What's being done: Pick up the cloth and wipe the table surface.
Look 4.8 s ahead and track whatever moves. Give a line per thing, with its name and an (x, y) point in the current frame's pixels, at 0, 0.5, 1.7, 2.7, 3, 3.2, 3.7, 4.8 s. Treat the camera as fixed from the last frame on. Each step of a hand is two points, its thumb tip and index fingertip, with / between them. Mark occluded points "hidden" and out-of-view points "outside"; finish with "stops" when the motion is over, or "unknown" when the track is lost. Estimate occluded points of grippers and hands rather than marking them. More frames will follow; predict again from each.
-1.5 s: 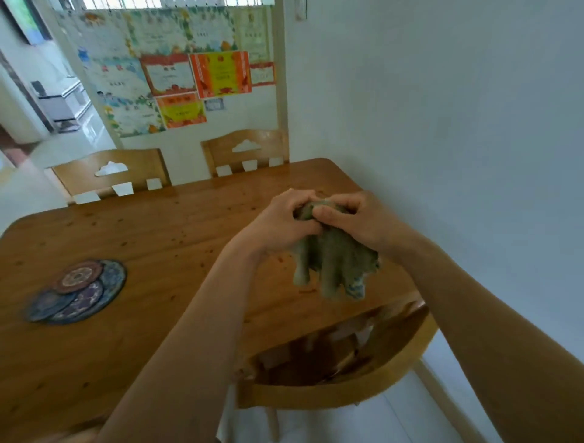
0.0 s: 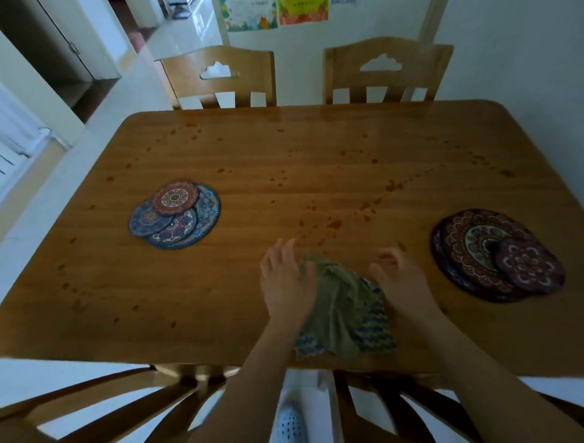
green and blue zigzag cleaning cloth: (342, 309) (340, 304) (411, 275) (370, 276) (402, 288) (424, 302) (432, 294) (378, 231)
left hand: (309, 257)/(292, 235) (379, 302)/(348, 272) (446, 290)/(447, 263) (403, 282)/(401, 256) (400, 262)/(421, 273) (398, 259)/(415, 268) (345, 283)/(336, 260) (337, 283)/(328, 264)
right hand: (372, 261)/(376, 253) (448, 255)/(446, 249) (462, 249)/(473, 237) (458, 251)/(470, 234) (434, 259)/(413, 266) (439, 267)/(445, 286) (387, 299)/(396, 273) (347, 230)/(360, 209)

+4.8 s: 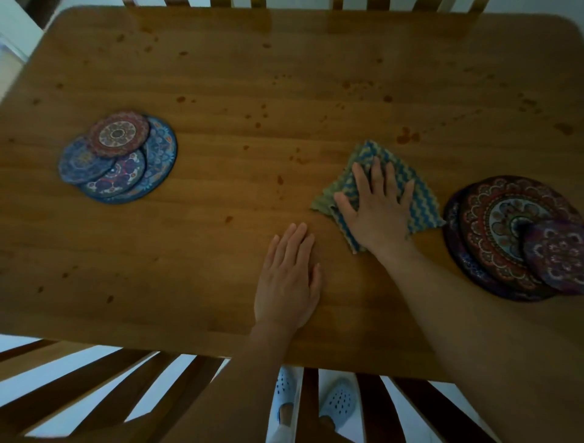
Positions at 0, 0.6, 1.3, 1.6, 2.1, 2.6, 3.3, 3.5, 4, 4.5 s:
green and blue zigzag cleaning cloth: (379, 196) (400, 276) (337, 205) (234, 198) (330, 212) (319, 279) (276, 281) (294, 260) (139, 269) (41, 258)
left hand: (317, 262)/(309, 236) (309, 260)/(311, 238) (231, 258)/(215, 239) (223, 251)/(204, 228) (226, 254)/(215, 236) (223, 252)/(215, 237) (229, 253)/(215, 235) (228, 255)/(214, 229) (80, 240)/(93, 232) outside
right hand: (338, 193)/(359, 166) (351, 274)/(377, 242) (308, 193)/(319, 172) (205, 202)/(199, 184) (297, 213)/(298, 188) (290, 302)/(284, 264) (241, 304)/(238, 261) (249, 268)/(266, 228) (100, 268)/(119, 239) outside/(24, 223)

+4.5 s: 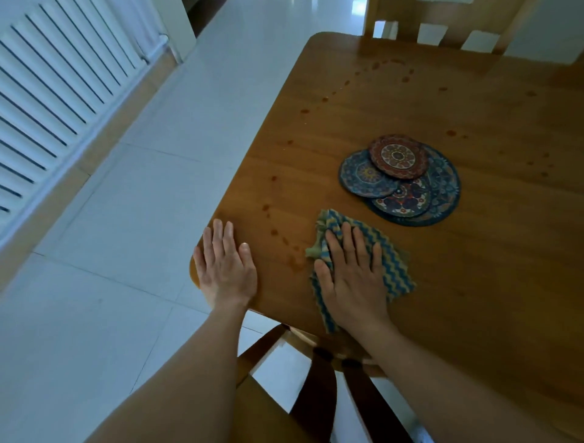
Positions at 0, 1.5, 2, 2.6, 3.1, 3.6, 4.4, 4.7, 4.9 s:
green and blue zigzag cleaning cloth: (358, 267) (273, 259) (280, 255) (376, 266) (539, 293) (575, 240) outside (561, 192) (497, 189)
left hand: (240, 241)/(223, 220) (244, 240)/(229, 221) (218, 226)/(219, 215) (276, 248)/(251, 213) (488, 273)/(470, 238) (483, 271)/(465, 239) (441, 216)/(427, 191) (466, 211)/(430, 190) (468, 208)/(433, 188)
right hand: (321, 257)/(331, 227) (265, 286)/(252, 256) (257, 271)/(268, 235) (359, 274)/(364, 244) (527, 293)/(527, 267) (556, 236)/(576, 217) outside (540, 191)/(552, 171) (477, 204)/(478, 175)

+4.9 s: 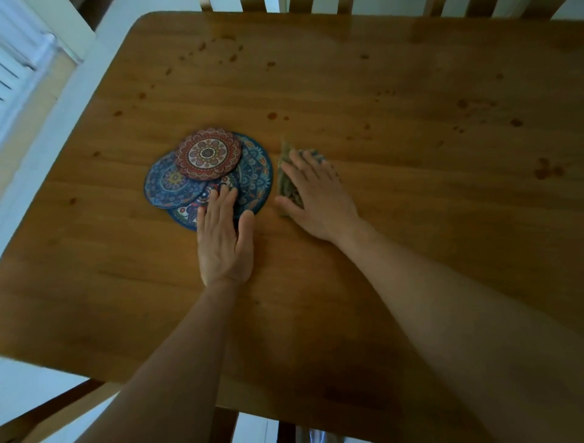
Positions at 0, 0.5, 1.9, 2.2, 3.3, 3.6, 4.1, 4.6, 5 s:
green and blue zigzag cleaning cloth: (301, 175) (346, 228) (481, 336) (518, 262) outside outside outside outside outside
left hand: (243, 209)/(231, 186) (236, 210)/(225, 186) (358, 249)/(346, 218) (467, 319)/(446, 277) (470, 300)/(441, 276) outside outside outside outside
right hand: (277, 197)/(284, 162) (344, 247)/(328, 217) (459, 373)/(459, 315) (487, 262)/(509, 231) outside outside outside outside outside

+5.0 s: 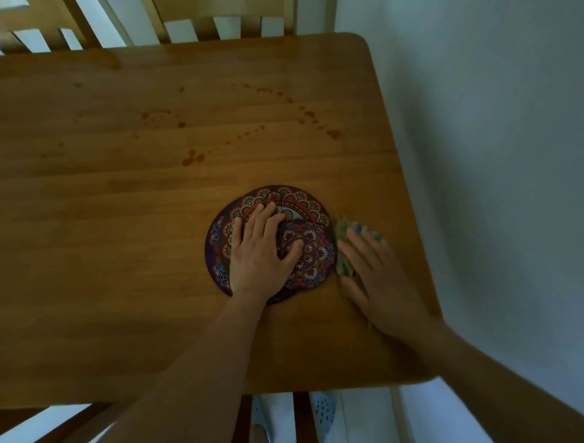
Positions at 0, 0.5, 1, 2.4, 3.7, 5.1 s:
green and blue zigzag cleaning cloth: (358, 254) (368, 293) (147, 289) (84, 283) (146, 168) (97, 190)
left hand: (300, 239)/(282, 214) (290, 229)/(287, 217) (76, 255)/(74, 243) (3, 265)/(22, 245) outside outside
right hand: (343, 278)/(342, 244) (349, 318)/(352, 276) (138, 319)/(135, 282) (72, 276)/(72, 257) (127, 147)/(162, 139) (97, 200)/(101, 183)

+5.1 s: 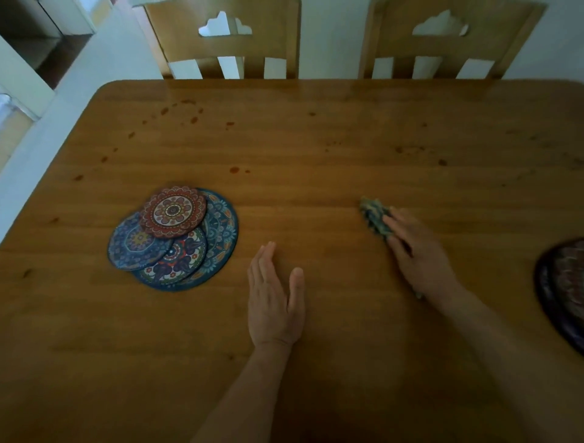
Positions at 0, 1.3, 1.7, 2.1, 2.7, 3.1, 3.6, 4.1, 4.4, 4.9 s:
green and blue zigzag cleaning cloth: (383, 227) (281, 340) (268, 376) (294, 357) (279, 367) (250, 368) (284, 291) (294, 350) (311, 336) (292, 258)
left hand: (296, 266)/(274, 243) (255, 315)/(269, 317) (232, 309)/(256, 318) (259, 381)/(305, 375) (243, 331)/(253, 334) (238, 353)/(257, 331) (221, 263)/(233, 267) (233, 305)/(235, 272) (223, 293)/(213, 258) (223, 294)/(212, 260)
right hand: (389, 239)/(383, 219) (310, 314)/(294, 318) (271, 330)/(283, 346) (361, 329)/(289, 307) (330, 340)/(291, 330) (272, 347)/(278, 344) (362, 277)/(333, 276) (360, 320)/(341, 322) (280, 317)/(316, 280) (272, 240)/(300, 213)

